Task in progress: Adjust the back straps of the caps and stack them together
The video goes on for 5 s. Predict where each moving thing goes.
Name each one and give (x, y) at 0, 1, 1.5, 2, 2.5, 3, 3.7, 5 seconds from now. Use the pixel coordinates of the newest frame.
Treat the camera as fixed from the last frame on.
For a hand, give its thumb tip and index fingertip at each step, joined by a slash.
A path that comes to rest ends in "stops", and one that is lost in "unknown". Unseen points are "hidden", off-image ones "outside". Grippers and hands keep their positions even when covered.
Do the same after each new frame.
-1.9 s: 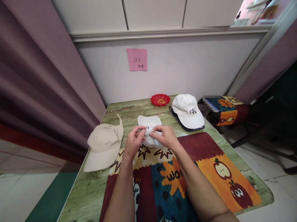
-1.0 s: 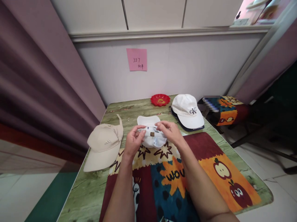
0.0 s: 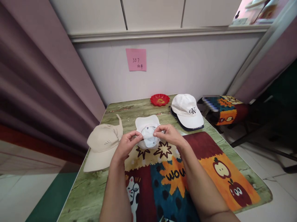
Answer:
white cap with navy pony logo: (148, 131) (145, 130) (148, 146) (155, 149) (154, 150) (151, 141) (153, 145) (164, 137)
left hand: (144, 136)/(142, 138) (132, 134)/(137, 131) (129, 137)/(132, 136) (140, 127)/(145, 127) (121, 135)/(142, 123) (131, 128)/(140, 121) (120, 132)/(134, 120) (142, 128)/(147, 120)
right hand: (154, 135)/(155, 137) (152, 142)/(150, 138) (162, 130)/(164, 137) (177, 118)/(154, 120) (166, 120)/(153, 118) (176, 118)/(160, 116) (164, 121)/(154, 119) (171, 120)/(165, 116)

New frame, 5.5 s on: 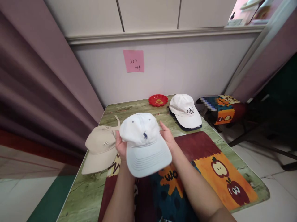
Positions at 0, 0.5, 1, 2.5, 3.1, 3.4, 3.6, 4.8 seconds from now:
white cap with navy pony logo: (144, 142) (130, 132) (160, 107) (184, 108) stops
left hand: (118, 130)/(129, 120) (101, 136)/(112, 120) (148, 131)/(154, 133) (142, 134)/(144, 134) (139, 134)/(140, 134) (138, 132)/(138, 134) (135, 131)/(135, 133) (115, 140)/(88, 135)
right hand: (157, 122)/(146, 126) (155, 126)/(147, 125) (179, 106)/(176, 105) (192, 117)/(203, 111) (183, 117)/(198, 111) (160, 117)/(163, 113) (150, 120)/(150, 120) (150, 119)/(150, 121)

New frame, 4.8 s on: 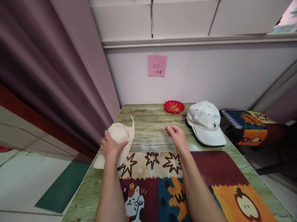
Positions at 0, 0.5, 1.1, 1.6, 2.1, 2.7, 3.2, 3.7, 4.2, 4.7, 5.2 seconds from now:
beige baseball cap: (116, 142) (119, 141) (154, 134) (165, 133) (158, 146) (158, 142) (162, 134) (159, 138) (161, 140) stops
left hand: (128, 140)/(105, 131) (120, 137)/(115, 135) (150, 130)/(146, 130) (144, 126)/(146, 127) (139, 130)/(142, 128) (135, 123)/(149, 126) (143, 129)/(140, 125) (150, 133)/(151, 131) (149, 133)/(151, 131) (152, 134)/(152, 135) (160, 139)/(161, 134)
right hand: (167, 127)/(166, 128) (165, 127)/(164, 129) (162, 125)/(156, 125) (177, 122)/(168, 120) (174, 125)/(167, 126) (180, 122)/(174, 121) (179, 123)/(182, 120) (175, 133)/(169, 135) (167, 131)/(170, 135) (160, 136)/(159, 137) (161, 136)/(159, 137)

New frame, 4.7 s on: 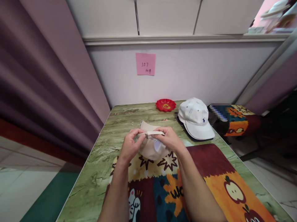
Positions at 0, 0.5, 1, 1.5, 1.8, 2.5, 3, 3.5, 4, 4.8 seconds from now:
left hand: (145, 135)/(145, 135) (153, 139)/(154, 134) (147, 133)/(147, 130) (149, 135)/(149, 132) (149, 136)/(150, 134) (149, 136)/(153, 133) (150, 135)/(149, 130) (150, 136)/(148, 131) (148, 135)/(143, 134) (147, 132)/(145, 131)
right hand: (153, 136)/(151, 137) (153, 136)/(152, 137) (159, 127)/(161, 133) (158, 130)/(158, 136) (155, 134)/(153, 137) (154, 133)/(154, 138) (158, 129)/(157, 132) (156, 130)/(155, 134) (156, 130)/(156, 134) (154, 130)/(152, 133)

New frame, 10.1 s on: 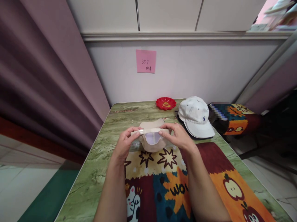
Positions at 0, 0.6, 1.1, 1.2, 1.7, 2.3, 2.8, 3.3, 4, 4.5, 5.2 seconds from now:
left hand: (141, 132)/(140, 133) (146, 133)/(146, 135) (150, 136)/(147, 135) (150, 136)/(148, 132) (150, 136)/(150, 134) (151, 135)/(150, 134) (142, 134)/(142, 134) (143, 133)/(144, 134) (137, 130)/(140, 129) (135, 141)/(138, 133) (124, 126)/(131, 122)
right hand: (160, 133)/(159, 132) (155, 133)/(154, 136) (150, 136)/(149, 135) (151, 135)/(149, 135) (151, 134)/(150, 134) (152, 134)/(151, 135) (158, 130)/(159, 134) (158, 131)/(162, 137) (165, 125)/(161, 126) (170, 137)/(160, 122) (170, 120)/(165, 122)

